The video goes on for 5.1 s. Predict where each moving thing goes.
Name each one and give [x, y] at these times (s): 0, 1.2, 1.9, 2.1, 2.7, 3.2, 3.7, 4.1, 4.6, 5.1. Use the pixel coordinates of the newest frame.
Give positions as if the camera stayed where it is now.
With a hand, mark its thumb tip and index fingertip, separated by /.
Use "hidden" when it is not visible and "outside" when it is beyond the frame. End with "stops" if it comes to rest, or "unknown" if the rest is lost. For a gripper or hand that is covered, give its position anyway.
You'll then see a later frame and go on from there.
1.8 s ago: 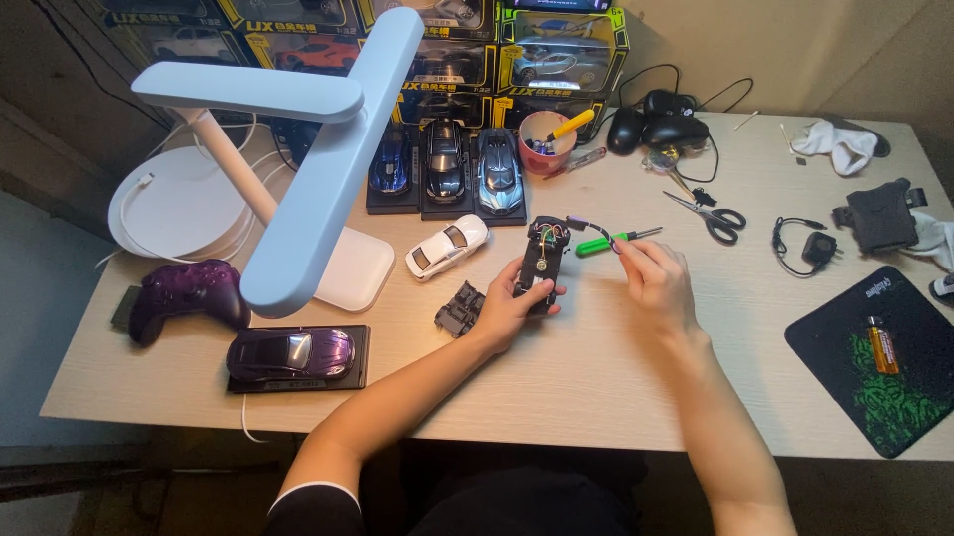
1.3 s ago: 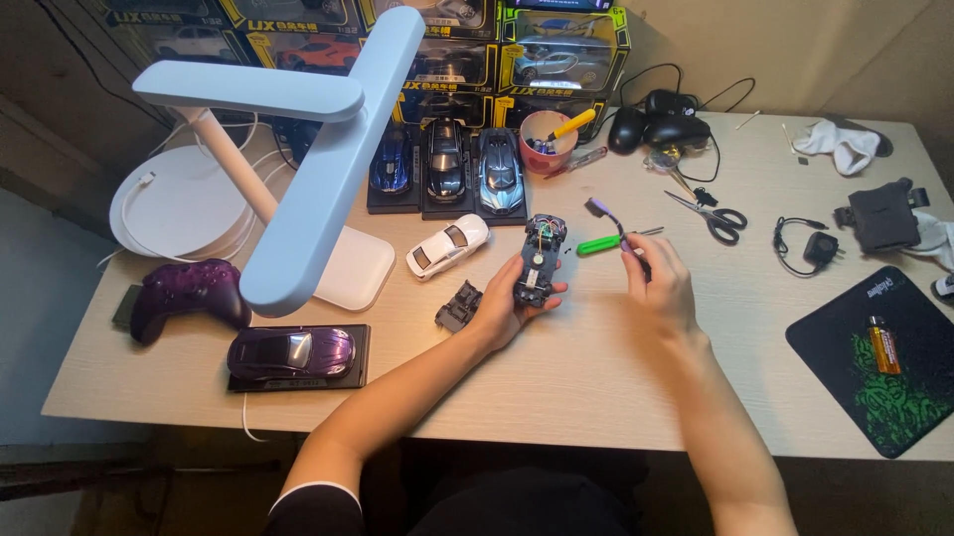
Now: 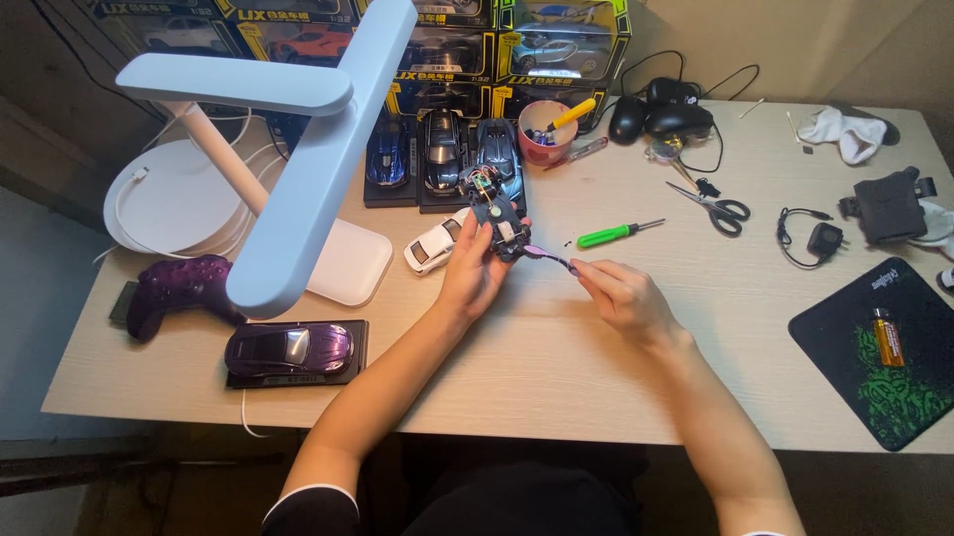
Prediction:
black toy car chassis with wiring: [496, 213] [488, 215] [504, 227] [492, 219] [482, 215] [503, 223] [492, 216] [514, 231] [523, 236] [522, 242]
purple and black toothbrush: [571, 266] [554, 276] [552, 278] [551, 277] [563, 270] [563, 268] [561, 269] [565, 266] [582, 256] [581, 254]
left hand: [489, 225]/[489, 196] [487, 228]/[490, 209] [500, 242]/[506, 225] [487, 233]/[493, 216] [478, 230]/[486, 213] [501, 236]/[508, 217] [487, 230]/[495, 213] [510, 241]/[518, 226] [520, 241]/[531, 228] [519, 245]/[527, 232]
right hand: [580, 277]/[570, 264] [564, 287]/[555, 274] [562, 291]/[552, 277] [562, 292]/[552, 277] [571, 284]/[561, 270] [569, 281]/[561, 268] [569, 283]/[560, 269] [571, 280]/[563, 267] [589, 268]/[581, 255] [588, 266]/[581, 255]

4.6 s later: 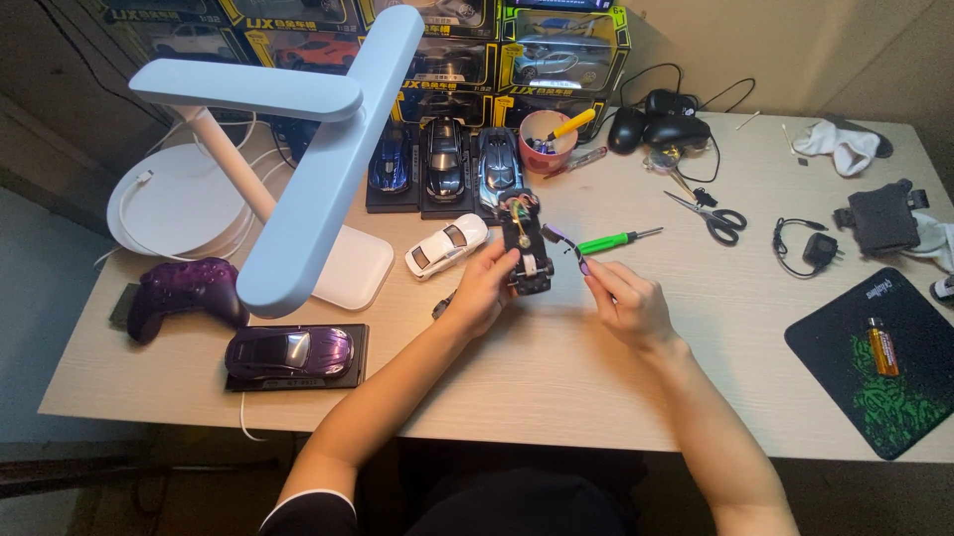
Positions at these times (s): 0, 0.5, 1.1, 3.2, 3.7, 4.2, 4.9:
black toy car chassis with wiring: [523, 243] [522, 249] [533, 269] [537, 294] stops
purple and black toothbrush: [581, 264] [580, 262] [602, 252] [600, 250] [594, 256] [594, 258] [601, 255]
black toy car interior piece: [443, 307] [443, 307] [443, 307] [443, 307] [443, 307] [443, 307] [473, 303]
left hand: [521, 248]/[531, 235] [519, 252]/[527, 239] [530, 273]/[538, 264] unknown
right hand: [588, 276]/[581, 263] [587, 273]/[580, 262] [608, 263]/[602, 251] [605, 261]/[599, 250] [599, 265]/[593, 255] [597, 267]/[591, 256] [607, 265]/[602, 254]

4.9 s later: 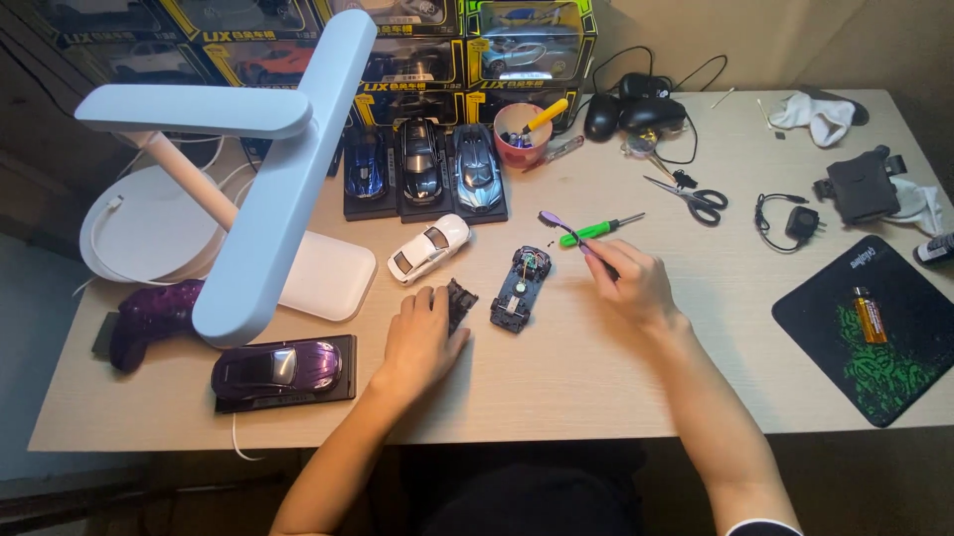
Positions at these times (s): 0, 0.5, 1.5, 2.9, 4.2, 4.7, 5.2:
purple and black toothbrush: [581, 244] [605, 217] [566, 197] [562, 227] [552, 236] [563, 217] [575, 197]
black toy car interior piece: [458, 302] [476, 244] [526, 218] stops
left hand: [463, 335]/[441, 292] [463, 243]/[472, 222] [507, 179]/[551, 170] [508, 167]/[556, 186] stops
right hand: [588, 254]/[583, 243] [609, 236]/[604, 218] [587, 227]/[565, 204] [597, 231]/[565, 227] [586, 241]/[561, 242] [596, 228]/[564, 221] [604, 220]/[573, 201]

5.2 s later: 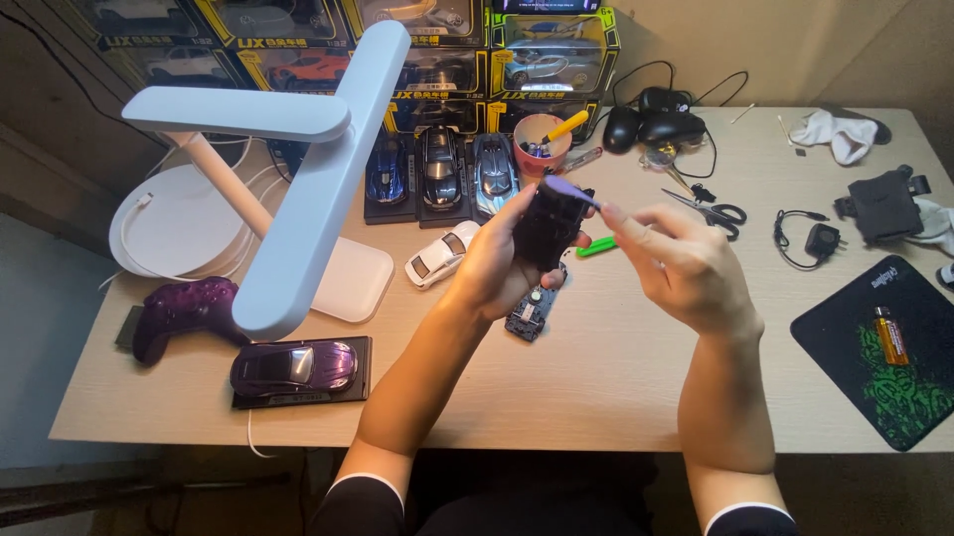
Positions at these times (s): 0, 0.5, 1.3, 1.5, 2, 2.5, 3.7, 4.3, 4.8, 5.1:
purple and black toothbrush: [599, 207] [592, 220] [583, 234] [603, 201] [596, 223] [602, 202] [614, 179] [588, 215] [606, 224] [621, 223]
black toy car interior piece: [550, 225] [549, 219] [552, 220] [552, 225] [552, 228] [559, 219] [554, 185] [542, 221] [560, 223] [553, 218]
left hand: [536, 175]/[578, 196] [535, 169]/[579, 194] [539, 172]/[578, 195] [537, 178]/[582, 189] [533, 184]/[576, 177] [543, 171]/[587, 173] [536, 142]/[578, 150] [536, 183]/[569, 181] [558, 188]/[592, 189] [548, 180]/[584, 181]
right hand: [628, 230]/[598, 211] [618, 240]/[590, 225] [615, 246]/[587, 237] [629, 226]/[600, 207] [630, 240]/[599, 226] [635, 214]/[605, 208] [647, 192]/[619, 184] [630, 232]/[588, 212] [648, 251]/[613, 221] [663, 249]/[629, 219]

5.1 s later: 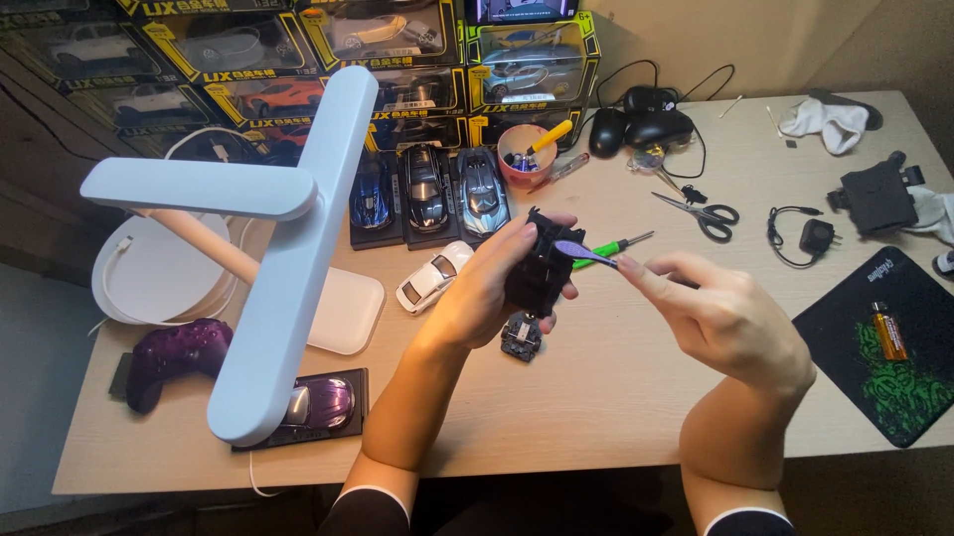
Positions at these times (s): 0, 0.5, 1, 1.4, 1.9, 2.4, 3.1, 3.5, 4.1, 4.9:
purple and black toothbrush: [613, 264] [598, 265] [592, 265] [595, 265] [612, 275] [598, 279] [646, 235] [620, 216] [713, 177] [707, 188]
black toy car interior piece: [543, 264] [548, 265] [546, 269] [536, 263] [550, 291] [539, 265] [556, 271] [597, 234] [666, 193] [663, 197]
left hand: [535, 229]/[572, 222] [544, 232]/[576, 224] [536, 234]/[573, 226] [518, 220]/[564, 219] [530, 249]/[573, 243] [516, 223]/[559, 218] [531, 251]/[547, 223] [578, 382]/[537, 289] [478, 490]/[469, 491] [516, 509]/[510, 482]
right hand: [657, 288]/[620, 261] [641, 292]/[605, 266] [636, 293]/[596, 262] [636, 293]/[603, 263] [653, 303]/[617, 274] [642, 305]/[604, 277] [597, 301]/[601, 237] [600, 261]/[615, 179] [671, 215]/[698, 154] [670, 224]/[684, 160]

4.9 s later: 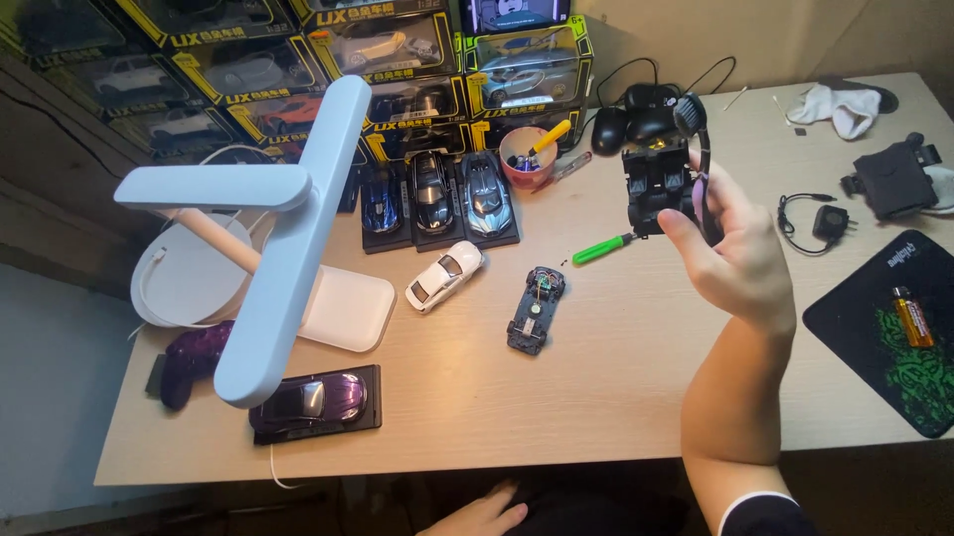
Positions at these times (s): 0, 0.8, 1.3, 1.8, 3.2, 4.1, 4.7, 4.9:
purple and black toothbrush: [702, 176] [691, 175] [680, 181] [659, 192] [527, 267] [534, 251] [538, 246] [533, 255]
black toy car interior piece: [659, 186] [652, 195] [645, 194] [624, 208] [484, 237] stops
left hand: [527, 505]/[523, 480] [541, 498]/[523, 458] [523, 483]/[522, 461] [459, 517]/[472, 521] [424, 201]/[462, 197] stops
right hand: [667, 212]/[679, 149] [664, 217]/[662, 186] [655, 217]/[648, 182] [640, 227]/[641, 162] [562, 289]/[525, 263] [566, 277]/[530, 250] [569, 271]/[535, 243] [566, 277]/[530, 251]

